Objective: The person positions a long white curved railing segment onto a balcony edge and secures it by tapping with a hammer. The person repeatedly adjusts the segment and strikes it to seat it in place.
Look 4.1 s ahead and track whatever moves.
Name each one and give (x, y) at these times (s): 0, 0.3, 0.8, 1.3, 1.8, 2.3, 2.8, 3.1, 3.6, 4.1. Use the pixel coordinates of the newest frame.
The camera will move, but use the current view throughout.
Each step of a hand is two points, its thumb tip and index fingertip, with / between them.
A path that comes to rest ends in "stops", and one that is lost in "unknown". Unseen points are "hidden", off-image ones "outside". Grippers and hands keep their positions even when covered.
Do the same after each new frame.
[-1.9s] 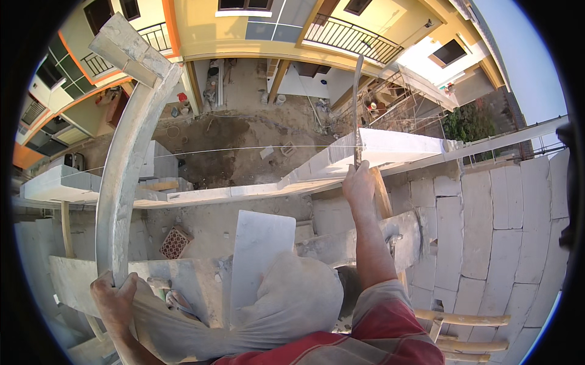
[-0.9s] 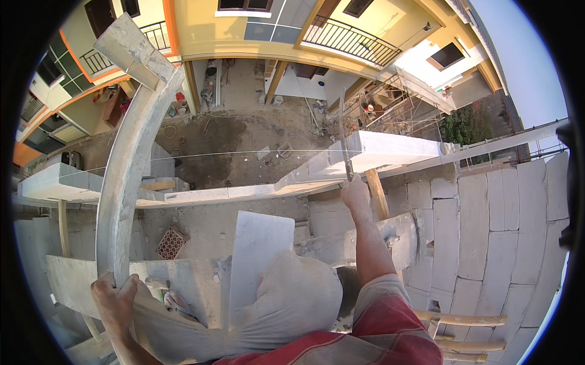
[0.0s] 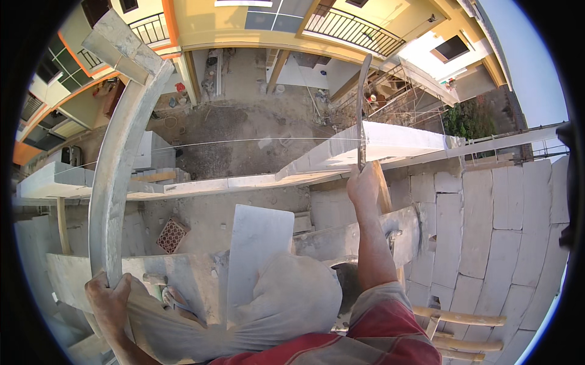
machete-like steel blade: (360, 119) (332, 141) (334, 143) (337, 135) (337, 133) (343, 126) (353, 117) (336, 143) (346, 121) (348, 119)
right hand: (350, 175)/(358, 178) (336, 183)/(343, 185) (334, 192)/(342, 190) (332, 176)/(340, 180) (336, 172)/(342, 178) (341, 172)/(346, 178) (341, 169)/(345, 173) (337, 186)/(339, 189) (337, 173)/(341, 176) (338, 171)/(342, 175)

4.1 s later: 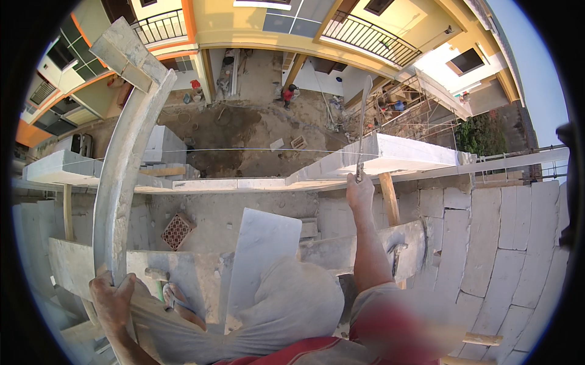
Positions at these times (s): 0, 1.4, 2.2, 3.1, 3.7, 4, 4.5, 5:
long L-shaped metal straightedge: (120, 169) (119, 173) (124, 169) (130, 165) (132, 162) (136, 159) (142, 158) (141, 161)
machete-like steel blade: (362, 130) (345, 149) (345, 153) (352, 146) (334, 167) (350, 141) (349, 136) (343, 138)
left hand: (128, 279)/(119, 284) (128, 288)/(120, 286) (131, 283)/(121, 287) (136, 280)/(126, 285) (137, 278)/(127, 283) (137, 272)/(127, 279) (144, 275)/(132, 277) (144, 274)/(132, 282)
right hand: (349, 182)/(353, 185) (344, 186)/(345, 188) (341, 188)/(341, 193) (339, 189)/(340, 190) (334, 207)/(333, 213) (342, 187)/(343, 189) (340, 185)/(340, 187) (336, 187)/(337, 188)

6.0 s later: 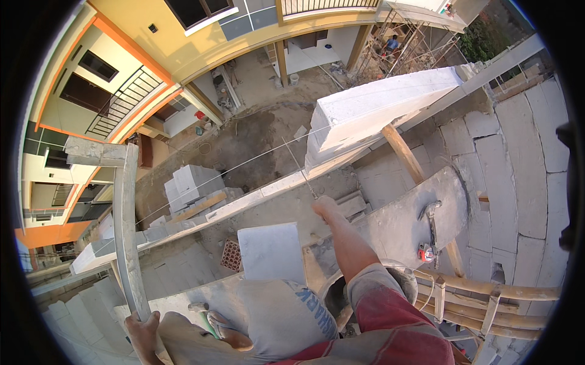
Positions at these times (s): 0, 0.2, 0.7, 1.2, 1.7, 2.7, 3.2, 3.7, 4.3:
long L-shaped metal straightedge: (125, 233) (114, 229) (119, 265) (72, 309) (88, 346) (89, 349) (84, 353) (90, 347) (90, 343)
machete-like steel blade: (300, 169) (295, 170) (313, 198) (177, 206) (98, 237) (85, 239) (86, 244) (93, 247) (84, 232)
left hand: (150, 315)/(144, 319) (143, 314)/(134, 315) (142, 309)/(139, 307) (106, 335)/(105, 333) (107, 342)/(111, 344) (106, 342)/(109, 342) (95, 349)/(99, 352) (107, 342)/(110, 344) (110, 339)/(115, 343)
right hand: (316, 205)/(319, 210) (312, 207)/(314, 214) (338, 225)/(344, 227) (204, 231)/(216, 227) (117, 266)/(122, 261) (104, 269)/(108, 263) (102, 269)/(106, 264) (105, 267)/(110, 264) (100, 260)/(105, 257)

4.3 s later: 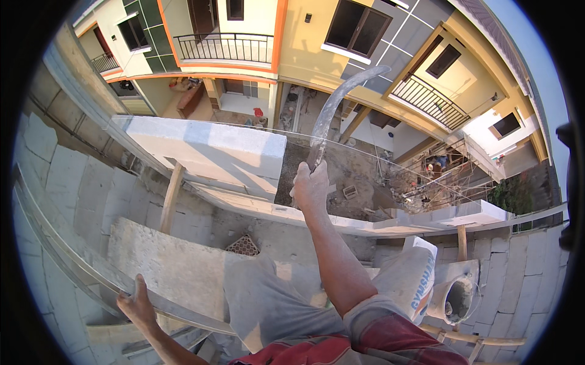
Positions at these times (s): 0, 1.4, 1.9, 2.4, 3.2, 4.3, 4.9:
long L-shaped metal straightedge: (69, 251) (84, 234) (95, 227) (101, 221) (117, 211) (125, 201) (130, 201)
machete-like steel blade: (324, 123) (297, 148) (315, 127) (310, 131) (310, 125) (299, 137) (315, 130)
left hand: (137, 276)/(133, 284) (151, 272)/(146, 277) (156, 269)/(150, 274) (163, 267)/(157, 272) (173, 262)/(165, 270) (176, 257)/(168, 264) (181, 260)/(169, 267)
right hand: (300, 168)/(304, 171) (286, 189)/(292, 191) (293, 176)/(296, 178) (287, 178)/(292, 181) (285, 180)/(291, 180) (286, 182)/(291, 185) (288, 176)/(292, 178)

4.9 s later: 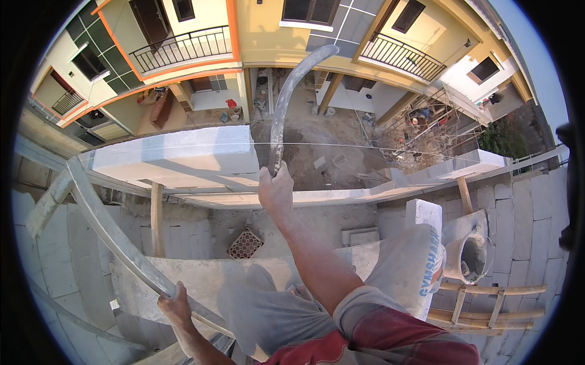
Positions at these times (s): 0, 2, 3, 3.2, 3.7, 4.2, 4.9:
long L-shaped metal straightedge: (113, 239) (129, 231) (139, 225) stops
machete-like steel blade: (280, 111) (260, 146) (264, 150) (289, 125) (281, 123) (265, 139) (264, 137)
left hand: (179, 284)/(170, 293) (187, 281)/(181, 290) (192, 278)/(186, 286) stops
right hand: (261, 170)/(267, 170) (261, 185)/(268, 189) (261, 191)/(268, 192) (266, 181)/(270, 182) (266, 179)/(269, 179) (261, 188)/(267, 190) (262, 183)/(269, 184)

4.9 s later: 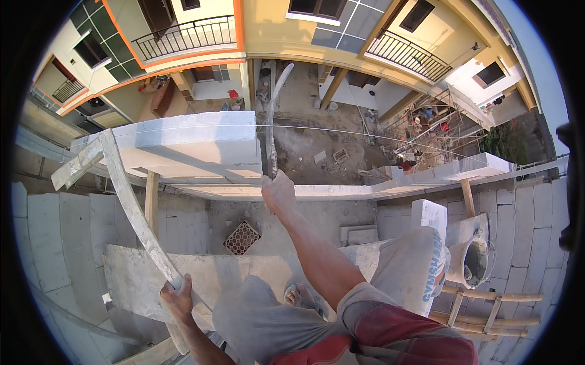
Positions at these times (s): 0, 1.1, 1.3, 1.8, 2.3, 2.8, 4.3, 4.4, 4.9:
machete-like steel blade: (270, 126) (276, 142) (278, 115) (284, 106) (279, 99) (277, 110) (269, 141) (279, 119) (271, 140)
right hand: (266, 175)/(273, 177) (271, 191)/(278, 192) (265, 177)/(271, 177) (268, 170)/(273, 168) (265, 165)/(271, 169) (268, 171)/(272, 174) (264, 184)/(271, 188) (270, 171)/(275, 173) (266, 189)/(272, 191)

